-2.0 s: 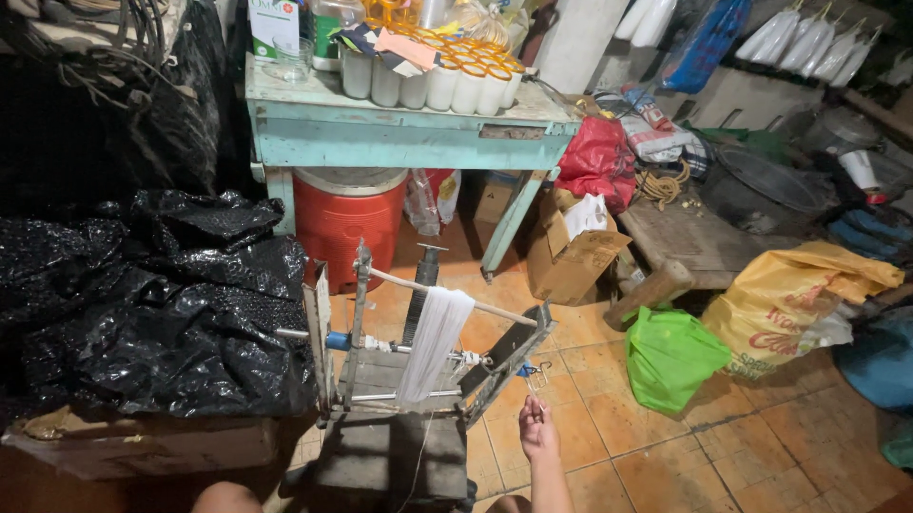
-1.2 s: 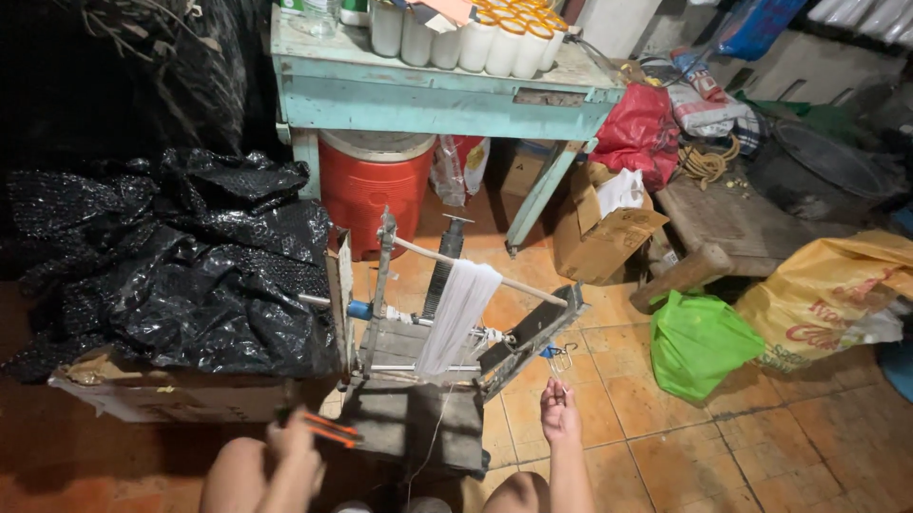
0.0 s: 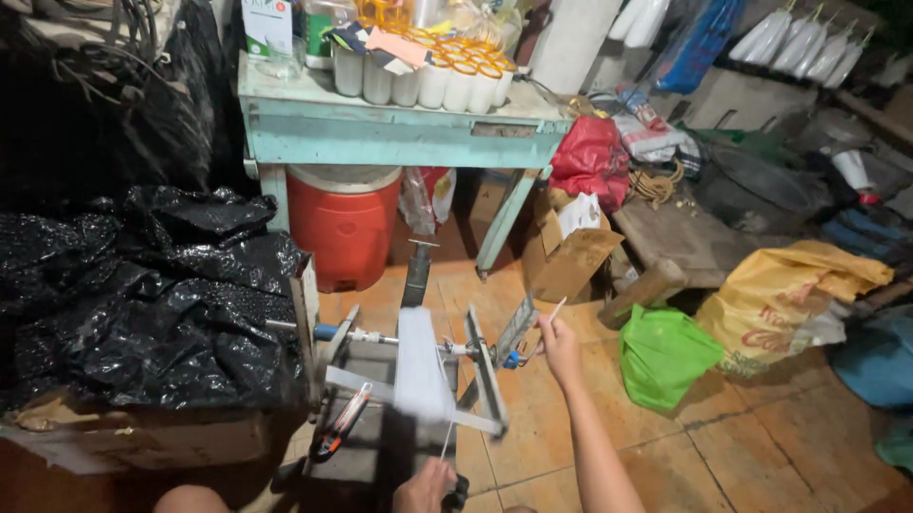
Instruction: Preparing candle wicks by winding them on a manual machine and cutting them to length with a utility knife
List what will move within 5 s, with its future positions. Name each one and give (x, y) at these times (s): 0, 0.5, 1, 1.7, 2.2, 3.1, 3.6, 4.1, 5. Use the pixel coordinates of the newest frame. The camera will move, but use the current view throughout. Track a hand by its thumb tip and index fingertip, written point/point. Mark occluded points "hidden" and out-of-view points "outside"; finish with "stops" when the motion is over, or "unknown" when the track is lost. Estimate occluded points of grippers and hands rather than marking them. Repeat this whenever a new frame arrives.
hand-cranked metal winding reel: (421, 362) (413, 342) (422, 342) (428, 333) (427, 334) (416, 352) (423, 335) (420, 362) (413, 350)
white wick string: (447, 439) (420, 429) (422, 415) (431, 402) (420, 424) (425, 441) (431, 450) (437, 461) (427, 447)
left hand: (442, 463)/(450, 480) (420, 446)/(435, 457) (417, 451)/(426, 466) (425, 446)/(435, 462) (416, 463)/(424, 478) (420, 466)/(429, 486) unknown
right hand: (541, 319)/(534, 333) (537, 339)/(536, 334) (544, 394)/(538, 394) (557, 312)/(554, 318) (573, 342)/(564, 350) (510, 362)/(502, 341) (541, 391)/(531, 384) (525, 351)/(518, 347) (525, 358)/(533, 361)

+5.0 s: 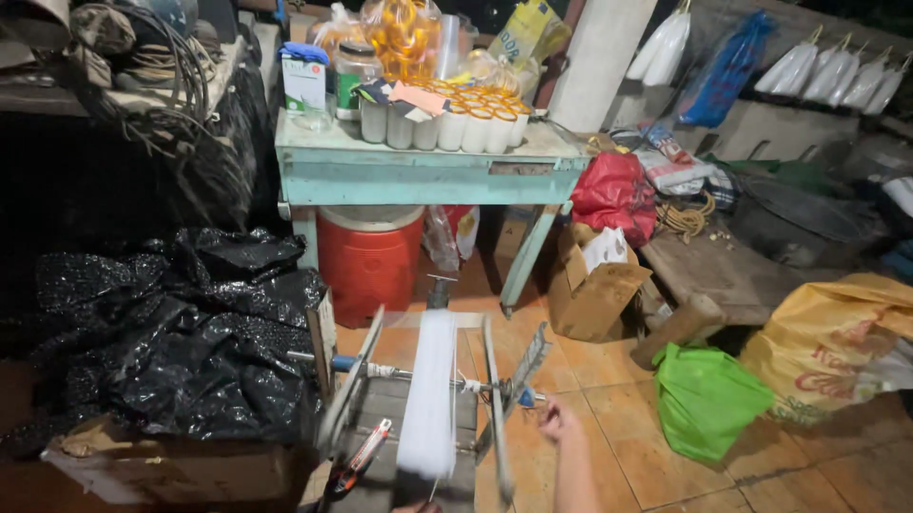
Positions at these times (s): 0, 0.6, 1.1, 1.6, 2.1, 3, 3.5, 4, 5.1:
hand-cranked metal winding reel: (431, 388) (430, 397) (435, 385) (431, 391) (444, 378) (433, 393) (443, 382) (438, 389) (445, 363)
white wick string: (434, 489) (450, 506) (440, 475) (444, 481) (450, 458) (452, 493) (442, 463) (455, 472) (442, 451)
left hand: (437, 493)/outside outside (440, 509)/outside outside (438, 503)/outside outside (433, 509)/outside outside (438, 496)/outside
right hand: (546, 398)/(554, 402) (586, 373)/(583, 390) (572, 398)/(577, 400) (582, 407)/(570, 429) (562, 331)/(557, 343) (565, 365)/(557, 372) (544, 396)/(549, 413) (554, 355)/(550, 365) (547, 388)/(550, 384)

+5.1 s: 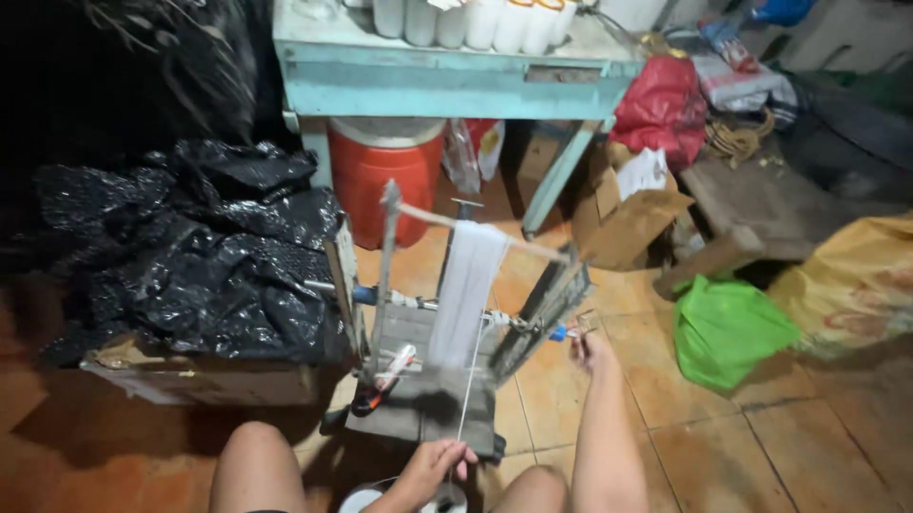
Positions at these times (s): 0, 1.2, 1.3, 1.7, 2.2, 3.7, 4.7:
hand-cranked metal winding reel: (465, 299) (459, 310) (460, 313) (468, 308) (458, 319) (459, 301) (454, 324)
white wick string: (466, 399) (468, 405) (467, 419) (470, 408) (452, 439) (461, 407) (461, 431)
right hand: (571, 328)/(575, 324) (584, 356)/(581, 360) (610, 392)/(602, 384) (606, 266)/(594, 268) (612, 398)/(600, 397) (596, 295)/(594, 289) (586, 329)/(591, 327)

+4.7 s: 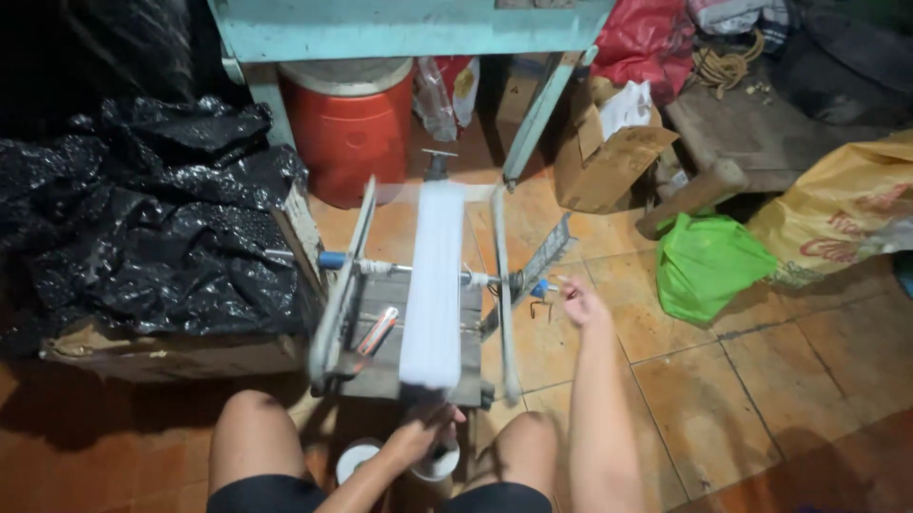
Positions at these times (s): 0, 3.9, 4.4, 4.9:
white wick string: (445, 395) hidden (440, 391) (457, 367)
right hand: (571, 279)/(575, 277) (605, 304)/(591, 295) (558, 262)/(562, 266) (583, 260)/(588, 261)

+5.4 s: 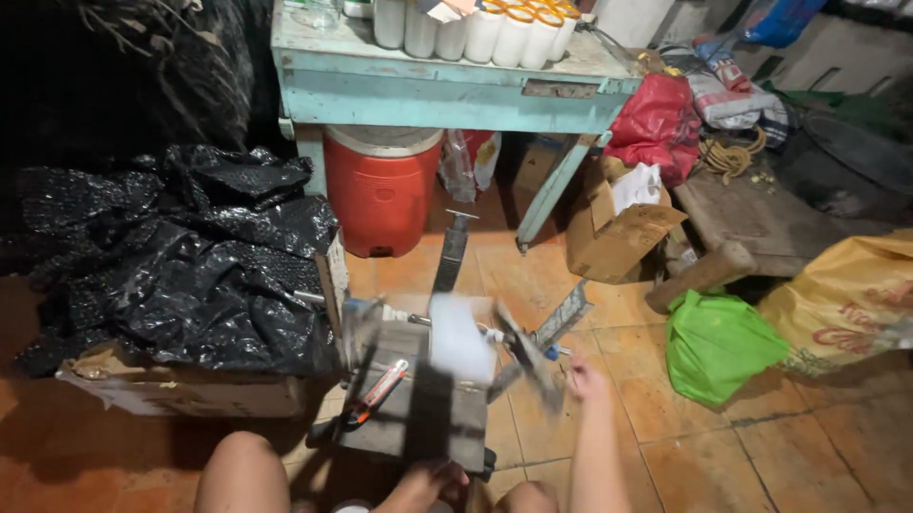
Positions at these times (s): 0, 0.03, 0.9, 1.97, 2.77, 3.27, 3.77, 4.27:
hand-cranked metal winding reel: (456, 336) (461, 324) (449, 333) (461, 316) (457, 335) (469, 327) (466, 314) (467, 341)
white wick string: (452, 427) (460, 428) (448, 445) (460, 415) (459, 439) (470, 417) (459, 414) (468, 421)
right hand: (583, 355)/(582, 356) (582, 365)/(580, 367) (590, 345)/(585, 337) (571, 390)/(576, 364) (580, 343)/(583, 339) (610, 309)/(603, 309) (579, 367)/(575, 358) (622, 296)/(607, 296)

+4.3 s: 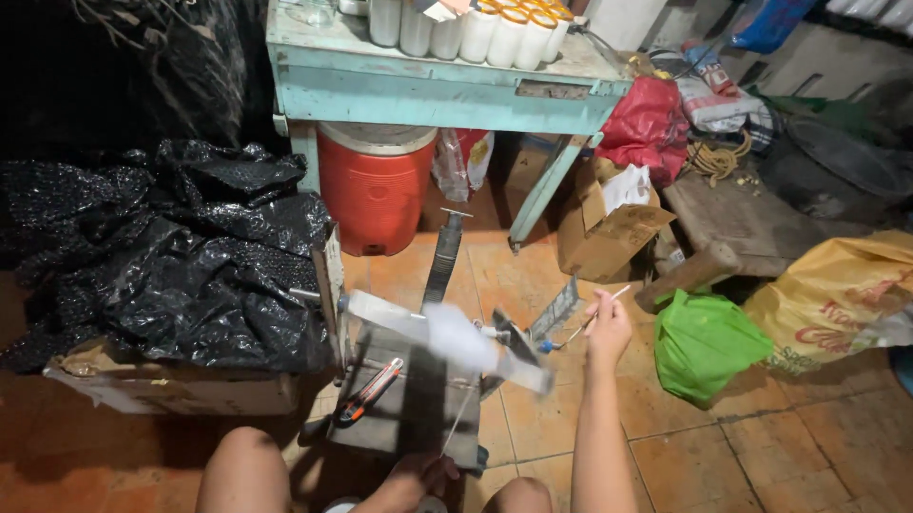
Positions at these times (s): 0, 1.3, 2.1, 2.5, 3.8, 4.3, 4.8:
hand-cranked metal winding reel: (455, 339) (452, 334) (460, 314) (458, 327) (458, 312) stops
white wick string: (456, 419) (455, 424) (460, 411) (452, 422) (430, 417) stops
right hand: (607, 294)/(593, 294) (588, 348)/(586, 343) (589, 305)/(578, 293) (558, 349)/(559, 352) (568, 390)/(566, 378) (564, 382)/(564, 376) (562, 382)/(560, 372)

